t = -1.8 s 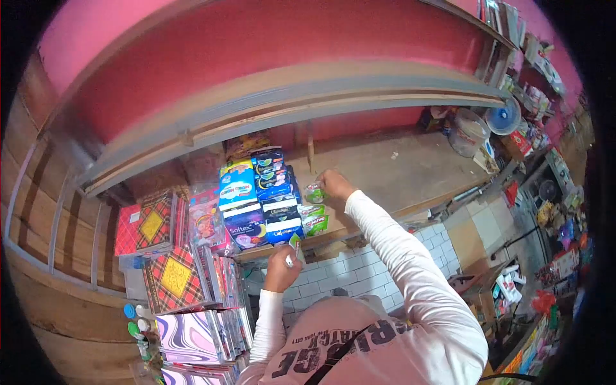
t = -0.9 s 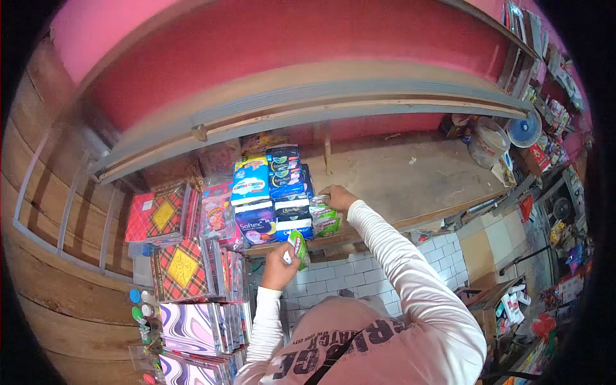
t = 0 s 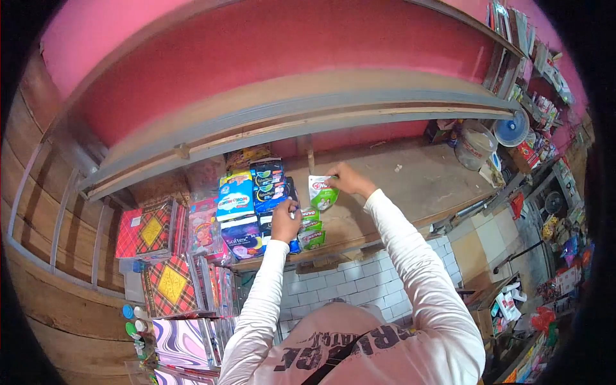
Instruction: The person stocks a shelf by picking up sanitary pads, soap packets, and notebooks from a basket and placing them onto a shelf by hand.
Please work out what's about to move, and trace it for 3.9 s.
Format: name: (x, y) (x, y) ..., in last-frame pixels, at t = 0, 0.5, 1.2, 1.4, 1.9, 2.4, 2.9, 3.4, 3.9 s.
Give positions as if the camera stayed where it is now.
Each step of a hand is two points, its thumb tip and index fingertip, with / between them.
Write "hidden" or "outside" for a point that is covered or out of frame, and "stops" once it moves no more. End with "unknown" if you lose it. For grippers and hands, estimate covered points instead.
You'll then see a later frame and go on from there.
green Nuvo soap pouch: (322, 193) (310, 200) (307, 207) stops
left hand: (298, 211)/(294, 204) (298, 219)/(299, 213) (298, 222)/(299, 215) (299, 223)/(300, 213) (317, 236)/(318, 230) (349, 308)/(350, 305) (334, 313)/(333, 308) (381, 318)/(381, 313) (414, 330)/(414, 325)
right hand: (326, 183)/(325, 179) (312, 194)/(311, 191) (309, 204)/(306, 201) (310, 202)/(306, 195) (351, 218)/(351, 213) (387, 333)/(387, 329) (437, 379)/(436, 377) outside outside

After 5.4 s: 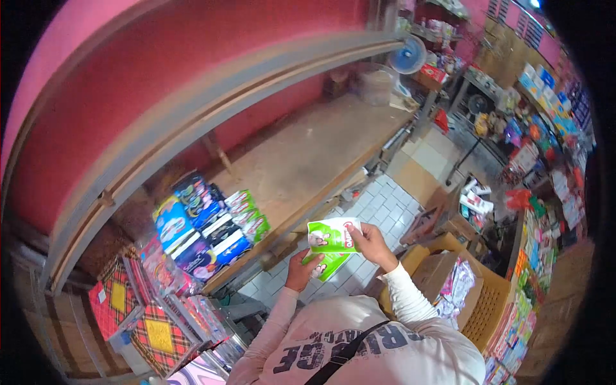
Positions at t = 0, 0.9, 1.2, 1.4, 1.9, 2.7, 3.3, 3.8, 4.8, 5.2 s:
green Nuvo soap pouch: (333, 235) (241, 174) (233, 181) (235, 193) stops
green Nuvo soap pouch: (327, 264) (242, 238) (235, 242) (232, 247) (232, 247) (235, 183) (227, 177) (228, 183) (232, 188) (232, 188)
left hand: (321, 256)/(321, 251) (229, 244)/(229, 237) (224, 247)/(225, 242) (222, 254)/(223, 247) (218, 253)/(221, 248) (224, 195)/(223, 191) (226, 196)/(221, 192) (221, 189)/(219, 183) (278, 212)/(278, 208) (354, 263)/(356, 261)
right hand: (349, 227)/(345, 234) (242, 158)/(239, 157) (229, 168)/(228, 168) (232, 182)/(232, 183) (233, 189)/(230, 187) (231, 166)/(228, 166) (225, 162)/(224, 161) (229, 179)/(226, 180) (329, 234)/(326, 231) (406, 284)/(404, 281)

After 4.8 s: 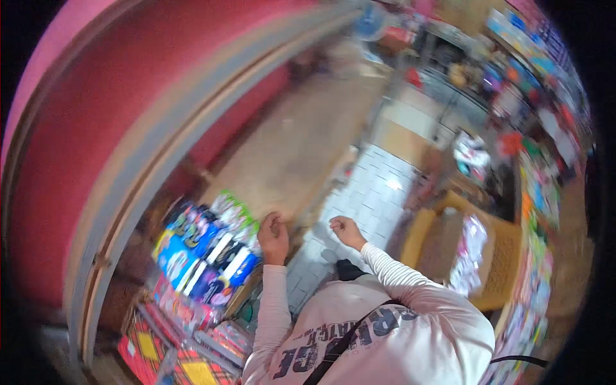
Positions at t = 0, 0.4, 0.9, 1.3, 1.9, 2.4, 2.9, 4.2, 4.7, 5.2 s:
lilac and white soap pouch: hidden hidden hidden (472, 271) (482, 230) (425, 195) (347, 206) (208, 196) stops
lilac and white soap pouch: hidden hidden hidden hidden (472, 243) (422, 224) (322, 227) (233, 242) (236, 248) (258, 233)
left hand: (280, 220)/(278, 216) (369, 250)/(369, 247) (438, 247)/(439, 243) (454, 250)/(455, 245) (468, 247)/(472, 234) (427, 219)/(423, 206) (346, 238)/(335, 220) (237, 237)/(239, 230) (242, 244)/(242, 236) (261, 231)/(268, 226)
right hand: (336, 226)/(331, 223) (424, 256)/(421, 253) (451, 287)/(463, 277) (466, 275)/(467, 273) (488, 231)/(480, 235) (431, 208)/(429, 192) (349, 207)/(338, 199) (210, 190)/(209, 190) (215, 192)/(210, 191) (242, 205)/(237, 208)

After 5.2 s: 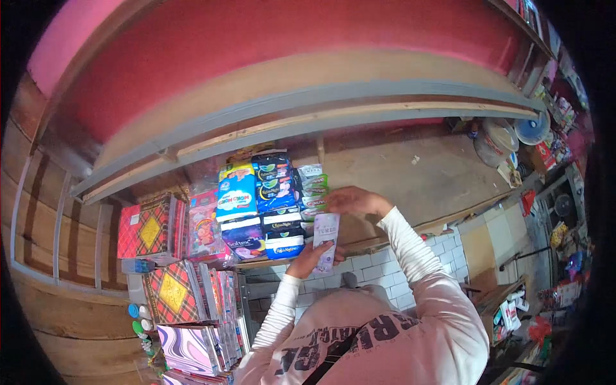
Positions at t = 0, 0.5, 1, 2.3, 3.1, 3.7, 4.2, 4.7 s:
lilac and white soap pouch: (325, 241) (357, 229) (345, 239) stops
lilac and white soap pouch: hidden hidden hidden hidden outside outside (439, 379) (437, 343)
left hand: (329, 242)/(337, 241) (325, 247)/(322, 236) (322, 242)/(322, 235) (362, 290)/(364, 286) (421, 345)/(422, 344) (442, 378)/(448, 373) (436, 381)/(434, 377) (433, 350)/(432, 346)
right hand: (333, 210)/(327, 206) (365, 224)/(364, 221) (351, 236)/(348, 232) (394, 312)/(398, 307) outside outside outside/(440, 384) (442, 381)/(433, 383)

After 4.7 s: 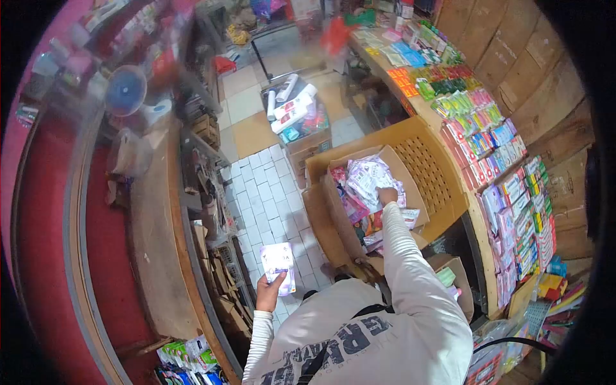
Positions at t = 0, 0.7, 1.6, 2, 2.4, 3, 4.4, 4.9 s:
lilac and white soap pouch: (278, 268) (279, 284) (215, 307) (210, 348) (203, 370) outside outside (183, 368)
lilac and white soap pouch: (383, 183) (371, 172) (224, 305) (201, 353) (179, 359) (181, 339) (193, 349) (192, 347)
left hand: (284, 274)/(284, 269) (287, 287)/(287, 276) (213, 309)/(218, 295) (204, 352)/(205, 344) (193, 376)/(192, 363) outside outside (173, 368)/(175, 363)
right hand: (376, 186)/(381, 194) (376, 177)/(377, 183) (197, 284)/(209, 288) (183, 354)/(174, 351) (168, 369)/(168, 362) (170, 346)/(170, 344) (189, 349)/(187, 349) (168, 370)/(165, 372)

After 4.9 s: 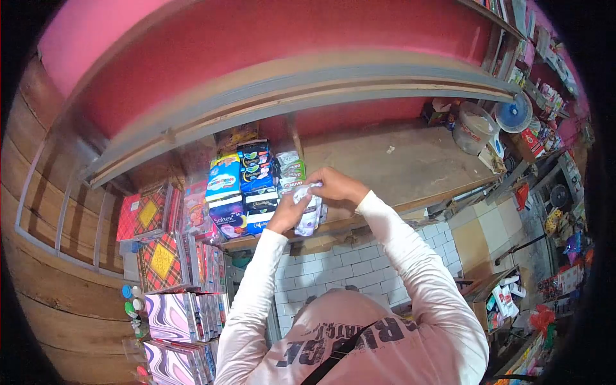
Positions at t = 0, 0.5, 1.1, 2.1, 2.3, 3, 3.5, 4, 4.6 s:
lilac and white soap pouch: (308, 208) (326, 183) (310, 193) stops
white pouch with green top: hidden hidden hidden hidden hidden hidden (391, 383) outside (444, 360)
lilac and white soap pouch: hidden hidden hidden hidden hidden hidden (399, 378) outside (428, 356)
left hand: (309, 197)/(310, 195) (298, 202)/(297, 195) (298, 200)/(298, 198) (332, 238)/(333, 236) (354, 273)/(355, 272) (412, 324)/(411, 322) (419, 343)/(421, 341) outside/(446, 380) (436, 363)/(436, 362)
right hand: (310, 192)/(303, 184) (329, 173)/(326, 170) (313, 189)/(311, 186) (364, 267)/(363, 264) (384, 308)/(384, 303) (416, 384)/outside outside outside (447, 369)/(449, 363)

